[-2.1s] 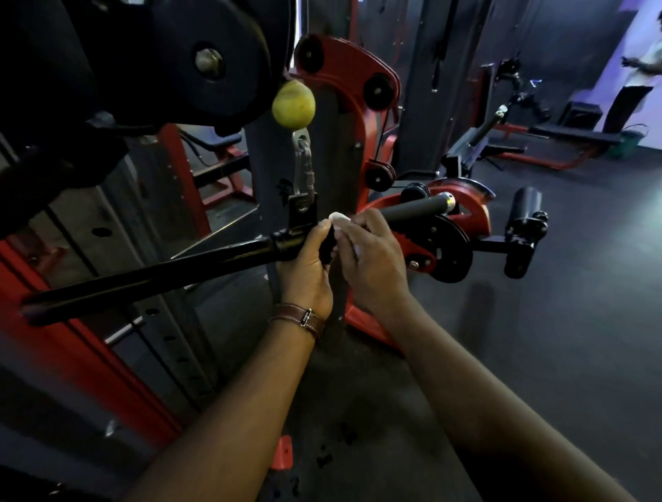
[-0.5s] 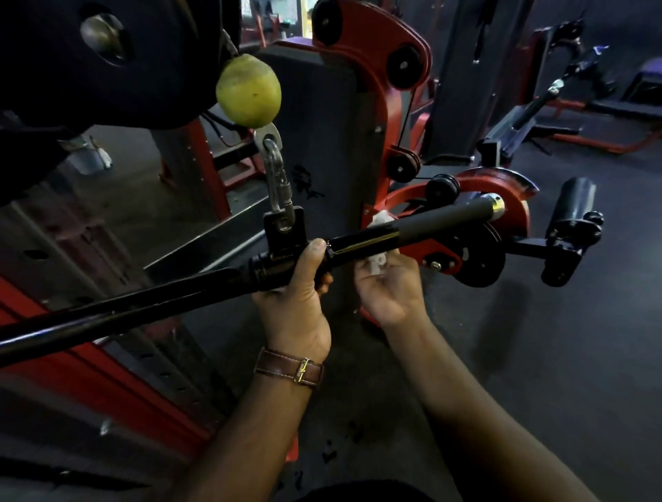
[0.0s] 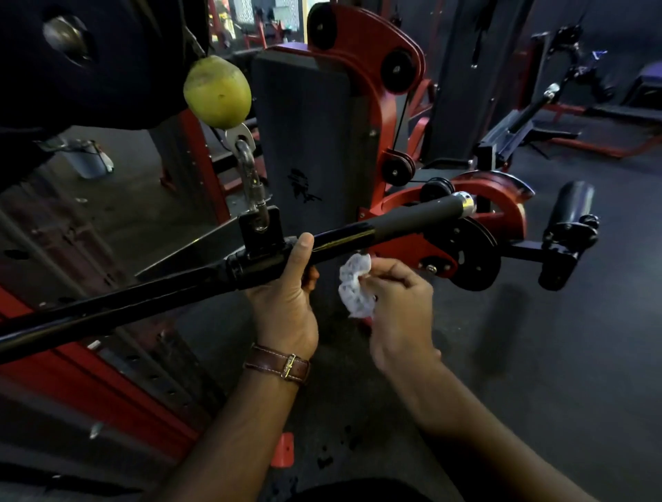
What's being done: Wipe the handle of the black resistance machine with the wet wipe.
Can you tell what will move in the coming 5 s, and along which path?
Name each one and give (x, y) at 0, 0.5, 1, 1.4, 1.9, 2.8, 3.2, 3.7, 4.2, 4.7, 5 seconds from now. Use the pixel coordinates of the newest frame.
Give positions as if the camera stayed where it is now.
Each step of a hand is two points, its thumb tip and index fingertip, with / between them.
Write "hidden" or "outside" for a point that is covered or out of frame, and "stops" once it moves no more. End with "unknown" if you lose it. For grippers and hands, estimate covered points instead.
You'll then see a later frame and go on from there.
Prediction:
white wet wipe: (356, 286) (345, 217) (345, 229) (351, 255) (379, 276) (368, 233) (409, 272) (417, 238) (442, 235) (408, 211) (467, 224)
black straight cable bar: (261, 266) (265, 264) (261, 264) (269, 265) (266, 263) (262, 265) (267, 264) (272, 263) (275, 261) (273, 264) (269, 273)
left hand: (307, 242)/(294, 244) (309, 243)/(297, 241) (332, 237)/(322, 241) (344, 230)/(337, 236) (358, 229)/(352, 227) (359, 223)/(343, 231) (376, 230)/(367, 241) (384, 228)/(383, 237) (404, 221)/(403, 232) (397, 221)/(395, 225) (393, 225)/(385, 234)
right hand: (367, 275)/(360, 260) (357, 235)/(346, 212) (369, 243)/(357, 229) (358, 255)/(356, 235) (385, 255)/(382, 251) (389, 233)/(377, 217) (415, 263)/(415, 246) (410, 243)/(408, 220) (449, 233)/(444, 219) (421, 233)/(405, 217) (481, 235)/(478, 221)

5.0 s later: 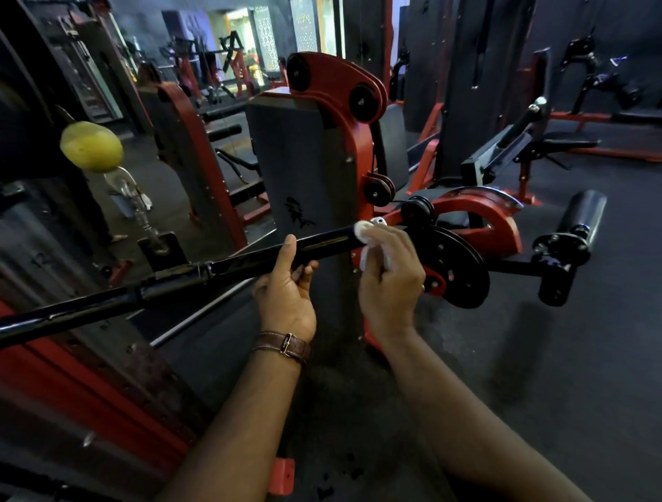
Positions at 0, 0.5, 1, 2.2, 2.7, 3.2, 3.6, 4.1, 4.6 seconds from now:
white wet wipe: (364, 236) (327, 269) (350, 265) (346, 224) (379, 220) (387, 222) (378, 215) (395, 207) (349, 210)
black straight cable bar: (174, 285) (170, 285) (165, 286) (170, 282) (176, 278) (179, 277) (175, 281) (181, 269) (186, 274)
left hand: (297, 240)/(295, 249) (299, 235)/(287, 244) (293, 243)/(279, 246) (329, 229)/(322, 234) (335, 224)/(326, 229) (338, 220)/(322, 227) (335, 225)/(328, 233) (272, 229)/(286, 241) (274, 226)/(289, 234)
right hand: (380, 246)/(374, 233) (331, 265)/(320, 242) (360, 255)/(358, 239) (364, 227)/(355, 220) (387, 212)/(370, 209) (383, 233)/(377, 216) (382, 214)/(368, 219) (400, 211)/(393, 201) (367, 214)/(359, 206)

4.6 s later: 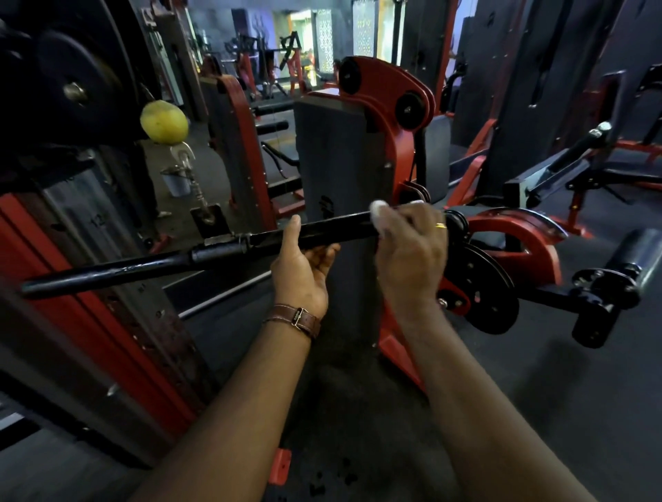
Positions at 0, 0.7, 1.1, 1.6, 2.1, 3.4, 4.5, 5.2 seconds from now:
white wet wipe: (379, 212) (372, 243) (407, 211) (343, 260) (209, 262) outside outside outside
left hand: (304, 218)/(317, 227) (299, 221)/(309, 231) (306, 219)/(313, 230) (305, 216)/(319, 232) (173, 256)/(198, 268) outside outside outside
right hand: (395, 219)/(388, 209) (380, 243)/(384, 231) (379, 229)/(396, 213) (343, 262)/(336, 250) (213, 257)/(204, 242) outside outside outside

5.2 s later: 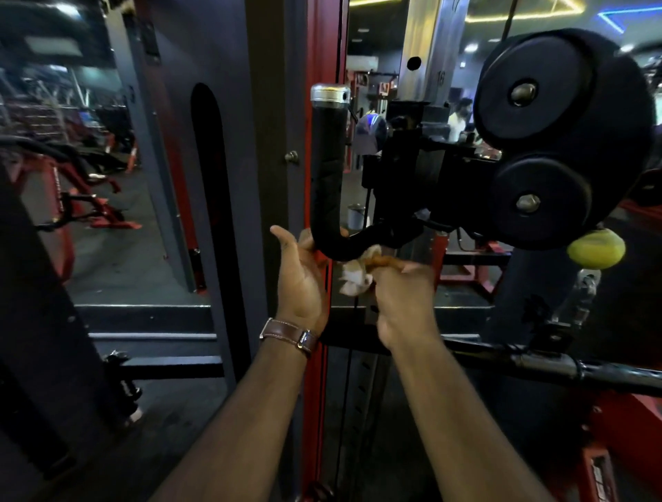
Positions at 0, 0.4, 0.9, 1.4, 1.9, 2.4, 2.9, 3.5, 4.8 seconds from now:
white wet wipe: (358, 273) (350, 224) (344, 243) (338, 262) (330, 253) (300, 238) (336, 208) (342, 222) (343, 217)
left hand: (279, 227)/(348, 237) (294, 211)/(349, 209) (289, 204)/(360, 212) (299, 205)/(373, 227) (292, 199)/(362, 239) (288, 198)/(336, 242) (294, 209)/(307, 242) (274, 215)/(349, 209) (285, 197)/(354, 204)
right hand: (371, 263)/(364, 256) (363, 228)/(346, 232) (356, 241)/(343, 233) (353, 245)/(344, 237) (328, 252)/(336, 246) (310, 251)/(313, 250) (345, 246)/(357, 238) (355, 216)/(338, 201) (350, 208)/(336, 196)

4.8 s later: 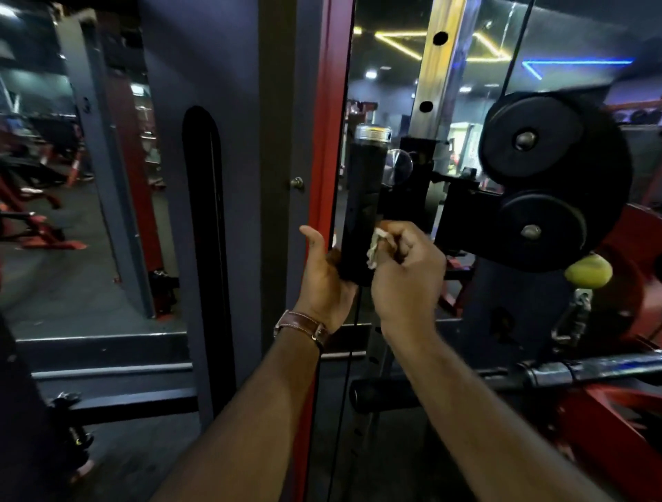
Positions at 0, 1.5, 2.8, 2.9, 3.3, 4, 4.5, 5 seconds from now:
white wet wipe: (376, 246) (362, 242) (340, 243) (340, 215) (385, 229) (375, 236) (385, 231) (349, 235)
left hand: (311, 226)/(377, 232) (354, 239)/(369, 243) (354, 251)/(360, 268) (358, 252)/(358, 275) (361, 243)/(380, 255) (345, 260)/(362, 258) (337, 242)/(377, 248) (342, 226)/(371, 227)
right hand: (382, 237)/(372, 227) (362, 240)/(366, 232) (337, 245)/(340, 231) (339, 218)/(346, 201) (385, 237)/(380, 230) (369, 234)/(350, 240) (372, 234)/(362, 246) (355, 226)/(356, 223)

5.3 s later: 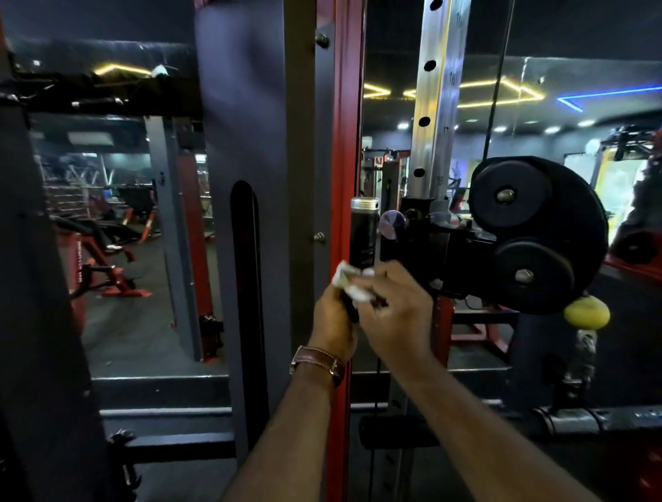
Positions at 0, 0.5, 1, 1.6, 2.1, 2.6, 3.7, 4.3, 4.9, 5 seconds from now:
white wet wipe: (350, 282) (380, 248) (379, 246) (342, 211) (338, 222) (391, 194) (346, 200) (344, 221) (382, 253) (390, 238)
left hand: (347, 269)/(372, 278) (348, 270)/(377, 277) (345, 271)/(372, 284) (347, 272)/(374, 284) (352, 270)/(371, 275) (355, 274)/(373, 290) (354, 278)/(379, 294) (352, 278)/(365, 291) (349, 282)/(371, 295) (350, 282)/(374, 295)
right hand: (358, 282)/(354, 273) (372, 248)/(370, 242) (374, 258)/(353, 255) (358, 220)/(359, 212) (350, 257)/(352, 242) (384, 204)/(375, 193) (359, 198)/(350, 198) (365, 239)/(350, 221) (378, 264)/(379, 246) (383, 252)/(378, 240)

